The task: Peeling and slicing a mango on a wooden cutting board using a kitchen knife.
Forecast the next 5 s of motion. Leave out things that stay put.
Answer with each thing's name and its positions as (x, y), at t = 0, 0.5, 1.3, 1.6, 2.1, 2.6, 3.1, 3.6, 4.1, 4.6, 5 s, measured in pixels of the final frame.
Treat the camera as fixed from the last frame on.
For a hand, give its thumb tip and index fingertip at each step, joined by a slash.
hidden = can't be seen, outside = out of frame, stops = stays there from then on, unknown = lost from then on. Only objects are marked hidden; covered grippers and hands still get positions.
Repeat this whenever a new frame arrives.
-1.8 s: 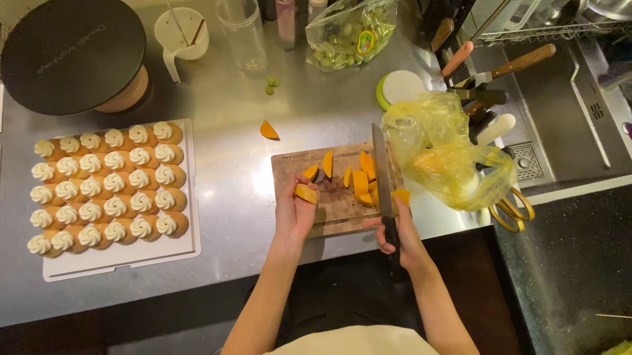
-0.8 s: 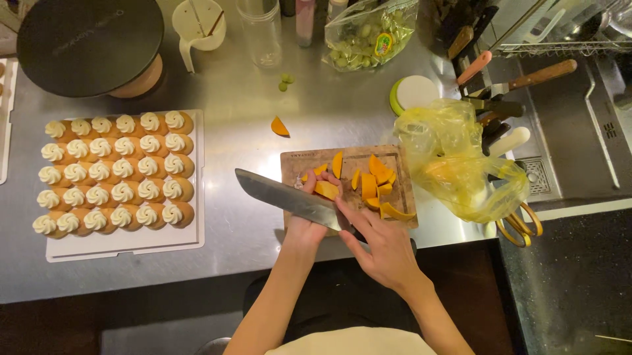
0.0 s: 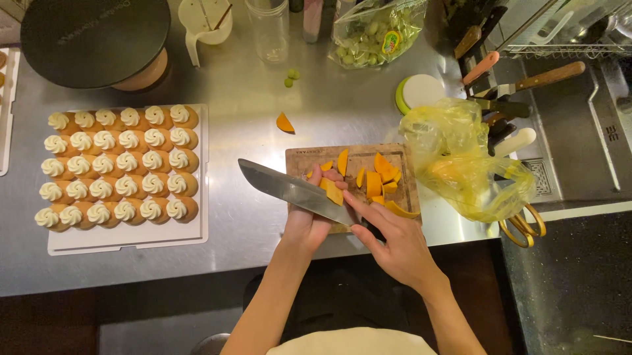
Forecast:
large kitchen knife with black handle: (311, 199) (300, 212) (310, 209) (315, 199) (346, 181) (347, 227) (342, 228) (429, 211) (432, 213) (431, 208) (430, 207)
mango chunk: (331, 190) (324, 202) (321, 233) (324, 227) (327, 196) (318, 197) (323, 195) (314, 196) stops
curved strip of mango peel: (401, 210) (401, 210) (401, 210) (401, 210) (401, 210) (401, 210) (401, 210) (423, 213) (441, 217) (420, 211) (405, 206)
wide strip of mango peel: (334, 193) (329, 211) (337, 228) (339, 222) (350, 208) (354, 240) (349, 243) (432, 221) (434, 218) (436, 215) (430, 215)
left hand: (312, 164)/(325, 173) (285, 161)/(321, 186) (274, 168)/(330, 213) (291, 174)/(357, 184) (333, 203)/(328, 187) (321, 204)/(314, 193) (318, 205)/(314, 195) (403, 208)/(381, 186) (398, 214)/(410, 196) (397, 216)/(405, 202) (384, 207)/(394, 197)
right hand: (353, 228)/(348, 192) (350, 240)/(346, 203) (363, 236)/(351, 204) (365, 233)/(355, 205) (367, 222)/(363, 203) (374, 259)/(364, 249) (368, 261)/(358, 251) (447, 244)/(431, 232) (452, 240)/(434, 229) (450, 238)/(435, 227) (438, 239)/(427, 228)

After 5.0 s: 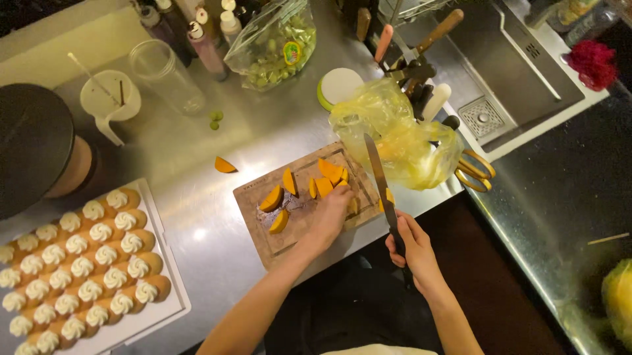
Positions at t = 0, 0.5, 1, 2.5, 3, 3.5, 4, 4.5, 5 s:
large kitchen knife with black handle: (383, 192) (420, 246) outside (501, 343) outside outside outside (412, 272) (370, 179)
curved strip of mango peel: (353, 205) (381, 239) outside hidden hidden hidden hidden hidden hidden
wide strip of mango peel: (386, 200) (418, 252) outside hidden hidden hidden hidden hidden hidden
thick mango wedge: (271, 198) (271, 198) (271, 198) (271, 198) (271, 198) (271, 198) (271, 198) (271, 198) (286, 197)
thin mango sliver: (312, 187) hidden hidden (313, 186) (448, 348) outside hidden hidden hidden
narrow mango wedge: (289, 181) (289, 181) (289, 181) (289, 181) (289, 181) (289, 181) (289, 181) (289, 181) (314, 188)
left hand: (347, 206)/(353, 193) (358, 218)/(365, 208) outside (315, 196)/(325, 168) (322, 205)/(316, 199) outside outside/(442, 339) (271, 233)/(259, 218) (300, 185)/(303, 178)
right hand: (400, 221)/(389, 213) (425, 282)/(404, 263) outside outside/(492, 347) outside outside outside (416, 325)/(420, 289) (383, 207)/(389, 178)

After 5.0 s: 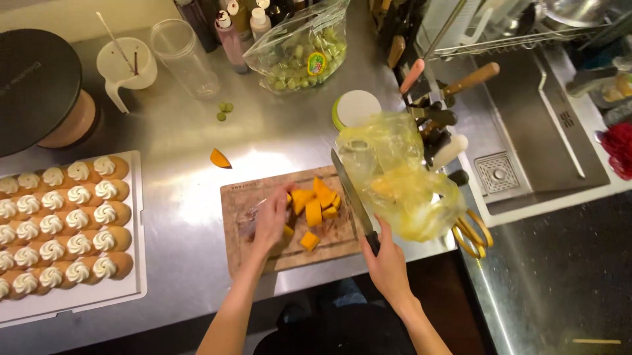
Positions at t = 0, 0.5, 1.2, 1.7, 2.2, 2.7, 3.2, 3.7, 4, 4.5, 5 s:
large kitchen knife with black handle: (357, 207) (353, 183) (204, 224) (112, 272) (113, 273) (122, 264) (164, 248) (268, 219) (286, 248) (340, 298) outside
thick mango wedge: (271, 211) (285, 204) (207, 218) (142, 264) (137, 269) (152, 270) (188, 275) (257, 236) stops
narrow mango wedge: (299, 200) (292, 203) (281, 206) stops
broad piece of mango peel: hidden hidden hidden hidden hidden hidden (185, 264) (230, 234) (231, 237) (292, 307) outside
left hand: (284, 194)/(291, 187) (333, 190)/(322, 181) (200, 197)/(221, 181) (104, 213)/(162, 223) (70, 225)/(151, 225) (85, 235)/(154, 229) (139, 227)/(201, 231) (219, 220)/(236, 210) (220, 216)/(239, 206) (250, 277)/(270, 271) (296, 305)/(304, 297)
right hand: (363, 239)/(378, 211) (361, 218)/(374, 188) (235, 273)/(235, 239) (147, 326)/(155, 284) (145, 325)/(158, 284) (155, 317)/(162, 279) (191, 293)/(198, 261) (267, 247)/(272, 223) (270, 254)/(288, 244) (295, 310)/(298, 314) outside

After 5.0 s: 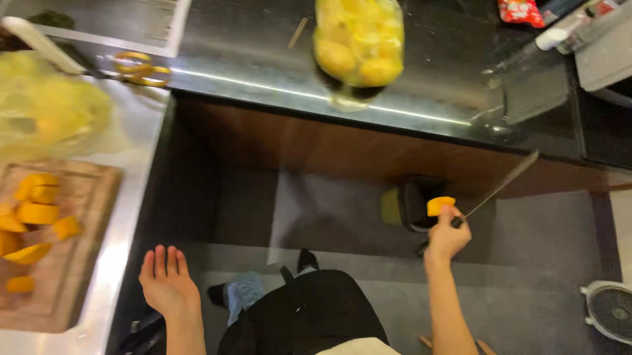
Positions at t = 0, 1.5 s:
large kitchen knife with black handle: (484, 200) (52, 176)
left hand: (145, 263)/(152, 251) (16, 276)/outside
right hand: (442, 208)/(444, 209) (97, 191)/(77, 154)

